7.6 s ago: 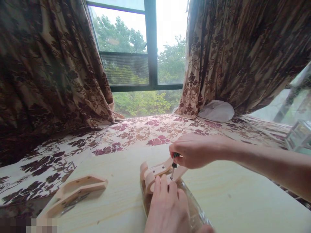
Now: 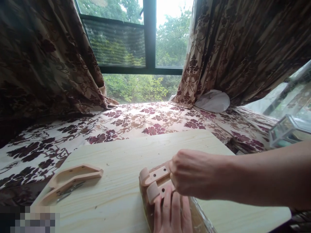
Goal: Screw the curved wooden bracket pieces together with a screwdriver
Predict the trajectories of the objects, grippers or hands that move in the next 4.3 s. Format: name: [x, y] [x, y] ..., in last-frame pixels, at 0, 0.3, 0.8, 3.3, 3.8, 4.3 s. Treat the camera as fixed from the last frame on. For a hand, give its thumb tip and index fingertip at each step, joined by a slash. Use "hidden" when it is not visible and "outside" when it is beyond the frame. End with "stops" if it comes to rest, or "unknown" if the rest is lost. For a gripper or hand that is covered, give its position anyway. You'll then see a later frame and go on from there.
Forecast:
black-handled screwdriver: [176, 179] [176, 179] hidden [199, 164] [195, 170] [181, 177]
curved wooden bracket: [163, 189] [163, 189] [163, 189] [170, 189] [167, 189] [167, 189]
right hand: [184, 179]/[193, 188] [185, 178]/[186, 179] [183, 181]/[189, 192] [189, 168]/[186, 170] [203, 171]/[196, 174] [186, 174]/[188, 179]

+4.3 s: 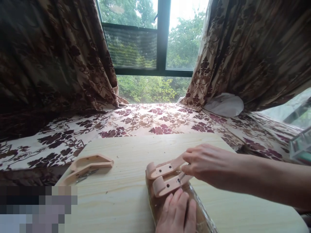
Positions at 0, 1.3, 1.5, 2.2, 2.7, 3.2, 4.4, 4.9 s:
black-handled screwdriver: [185, 173] [179, 177] [181, 176] [185, 171] [188, 168] [201, 161] hidden hidden
left hand: [184, 211]/[193, 203] [186, 208]/[192, 200] [188, 208]/[193, 200] [191, 210]/[193, 200] [184, 208]/[191, 201] [190, 215]/[195, 207] [79, 199]/[77, 191] unknown
right hand: [190, 171]/[193, 176] [185, 171]/[190, 173] [181, 169]/[184, 174] [183, 172]/[190, 181] [193, 173]/[198, 173] [195, 165]/[191, 163] unknown

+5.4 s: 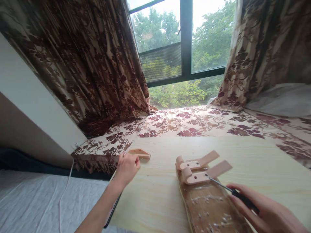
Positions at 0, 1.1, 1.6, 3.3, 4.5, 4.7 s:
black-handled screwdriver: [236, 194] [231, 192] [231, 193] [208, 168] [194, 163] [195, 163]
left hand: [144, 159]/[141, 154] [193, 169]/[194, 177] [193, 170]/[198, 176] [211, 200]/[197, 174] [205, 192]/[196, 173] [205, 193]/[197, 173]
right hand: [231, 200]/[225, 190] [233, 196]/[222, 189] [235, 196]/[223, 186] [212, 170]/[213, 176] [201, 161]/[195, 163] [200, 164]/[198, 164]

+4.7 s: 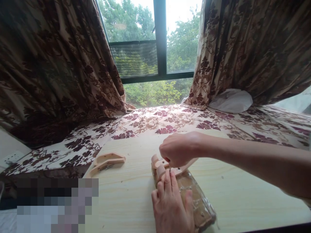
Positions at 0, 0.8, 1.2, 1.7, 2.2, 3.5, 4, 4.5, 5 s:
left hand: [179, 190]/[172, 172] [180, 190]/[172, 172] [179, 195]/[170, 175] [181, 196]/[171, 174] [180, 189]/[171, 171] stops
right hand: [173, 163]/[172, 163] [174, 163]/[173, 165] [173, 160]/[174, 161] [175, 162]/[174, 164] [172, 162]/[171, 163] [174, 155]/[174, 159] [173, 157]/[172, 160] [173, 153]/[171, 156] [173, 153]/[171, 157]

